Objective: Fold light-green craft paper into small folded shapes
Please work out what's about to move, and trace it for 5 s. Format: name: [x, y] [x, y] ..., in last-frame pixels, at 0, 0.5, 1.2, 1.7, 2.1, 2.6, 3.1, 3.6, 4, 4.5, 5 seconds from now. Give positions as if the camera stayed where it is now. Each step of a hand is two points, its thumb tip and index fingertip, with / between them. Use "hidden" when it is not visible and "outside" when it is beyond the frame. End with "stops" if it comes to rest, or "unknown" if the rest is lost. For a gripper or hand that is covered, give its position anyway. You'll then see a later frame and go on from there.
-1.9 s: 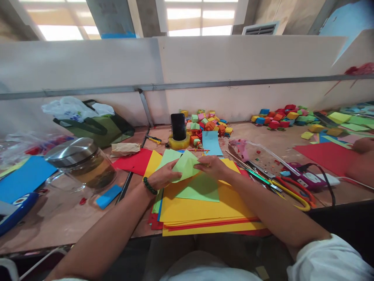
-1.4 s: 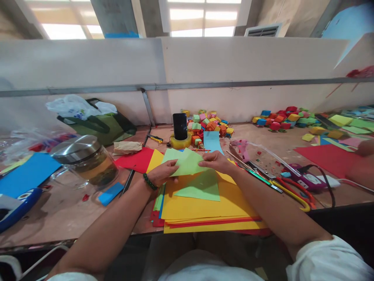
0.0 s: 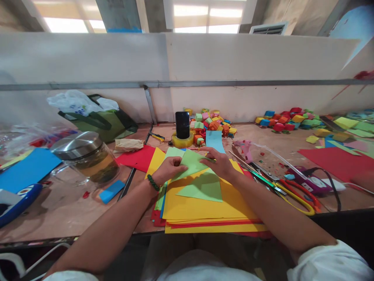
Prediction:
light-green paper sheet: [191, 164] [193, 158] [187, 171] [186, 178] [189, 181] [191, 183] [200, 185] [205, 186] [199, 184] stops
left hand: [191, 168]/[185, 168] [189, 169]/[182, 170] [190, 163]/[187, 166] [192, 165]/[189, 171] [195, 167]/[188, 175] [195, 168]/[187, 177] [192, 176]/[195, 171] [189, 193]/[194, 198] [185, 193]/[196, 198] [188, 195]/[192, 200] [189, 195]/[193, 201]
right hand: [200, 160]/[199, 149] [200, 158]/[207, 160] [195, 168]/[204, 169] [196, 173]/[199, 173] [196, 174]/[207, 177] [195, 175]/[202, 176] [197, 168]/[200, 172] [199, 170]/[200, 172] [208, 188]/[206, 193] [203, 200]/[206, 202] [206, 198]/[206, 199]

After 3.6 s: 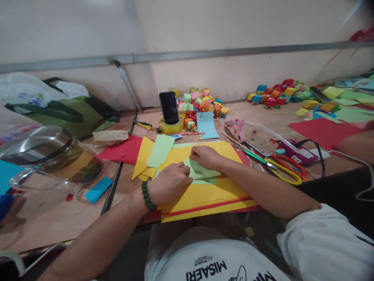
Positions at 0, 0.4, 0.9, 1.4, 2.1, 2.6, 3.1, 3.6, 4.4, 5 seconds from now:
light-green paper sheet: [199, 172] [192, 170] [191, 170] [193, 171] [196, 173] [192, 172] [192, 171] [188, 170] [186, 156] [177, 152]
left hand: [182, 181]/[188, 185] [178, 181]/[190, 185] [181, 183]/[186, 187] [183, 183]/[187, 188] [175, 183]/[179, 188] [160, 190]/[171, 182] [162, 188]/[167, 189] [187, 162]/[182, 148] [187, 155]/[183, 155] [180, 148]/[186, 146]
right hand: [192, 156]/[193, 158] [201, 173]/[200, 178] [197, 186]/[200, 187] [200, 183]/[201, 184] [221, 182]/[219, 186] [228, 183]/[221, 185] [212, 166]/[207, 162] [192, 162]/[192, 157] [190, 152]/[187, 145] [201, 140]/[200, 140]

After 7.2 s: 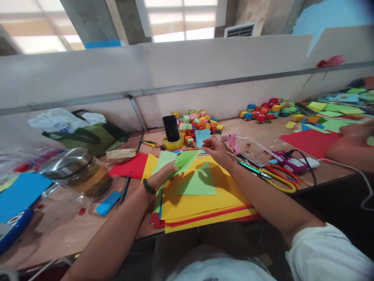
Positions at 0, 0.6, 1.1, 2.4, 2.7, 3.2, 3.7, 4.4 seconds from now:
light-green paper sheet: [185, 162] [185, 173] [185, 177] [189, 182] [196, 177] [193, 177] stops
left hand: [179, 167]/[187, 169] [188, 169]/[190, 171] [186, 164]/[185, 163] [186, 167]/[189, 163] [185, 182]/[197, 181] [187, 190]/[191, 191] [167, 196]/[175, 190] [177, 186]/[176, 179]
right hand: [202, 149]/[202, 144] [191, 165]/[189, 157] [191, 170]/[188, 160] [190, 168]/[187, 158] [195, 169]/[189, 160] [199, 182]/[198, 184] [218, 186]/[214, 187] [230, 188]/[222, 187]

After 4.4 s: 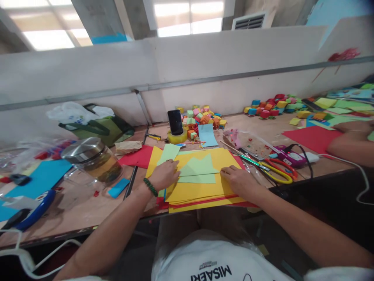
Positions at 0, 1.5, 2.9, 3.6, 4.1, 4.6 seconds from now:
light-green paper sheet: [193, 169] [194, 162] [197, 165] [198, 167] stops
left hand: [179, 175]/[179, 169] [183, 160]/[186, 162] [189, 165]/[194, 164] [190, 165]/[187, 165] [191, 164]/[183, 170] [193, 164]/[182, 171]
right hand: [229, 178]/[222, 177] [216, 170]/[207, 173] [211, 169]/[209, 170] [207, 170]/[216, 169] [212, 168]/[214, 164] [214, 163]/[213, 166]

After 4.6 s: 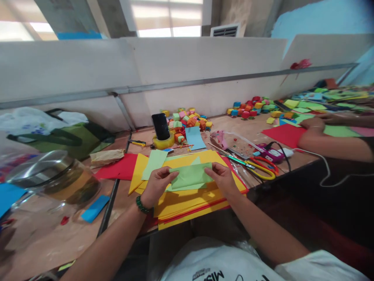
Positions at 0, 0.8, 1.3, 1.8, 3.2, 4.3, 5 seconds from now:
light-green paper sheet: [191, 176] [192, 177] [193, 178] [189, 183] [186, 185] [184, 183] [190, 183]
left hand: [182, 173]/[171, 180] [179, 173]/[172, 180] [180, 173]/[172, 179] [177, 178]/[172, 182] [173, 195]/[189, 196] [172, 203]/[180, 201] [176, 191]/[171, 172]
right hand: [204, 169]/[204, 172] [207, 169]/[210, 174] [206, 170]/[210, 175] [201, 175]/[205, 181] [194, 193]/[196, 199] [194, 198]/[194, 199] [218, 195]/[212, 200]

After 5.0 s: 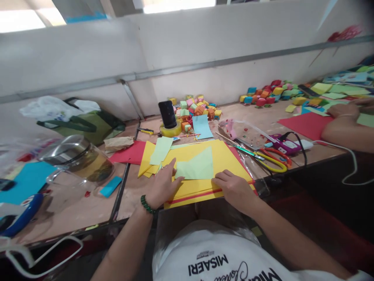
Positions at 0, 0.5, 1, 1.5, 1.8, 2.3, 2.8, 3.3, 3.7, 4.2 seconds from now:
light-green paper sheet: [193, 170] [196, 171] [198, 189] [199, 184] [200, 182] [202, 184] [202, 182] [203, 183] [202, 187] [202, 186]
left hand: [179, 177]/[175, 159] [184, 184]/[187, 179] [180, 192]/[191, 191] [180, 189]/[184, 191] [186, 180]/[180, 186] [186, 181]/[183, 186] [189, 181]/[184, 169] [189, 181]/[177, 192] [187, 183]/[183, 189] [186, 185]/[181, 192]
right hand: [220, 183]/[214, 187] [217, 177]/[209, 165] [214, 187]/[206, 191] [211, 193]/[215, 192] [213, 181]/[213, 174] [207, 185]/[212, 171] [209, 183]/[218, 184] [213, 175]/[216, 167] [212, 176]/[212, 166] [213, 174]/[216, 162]

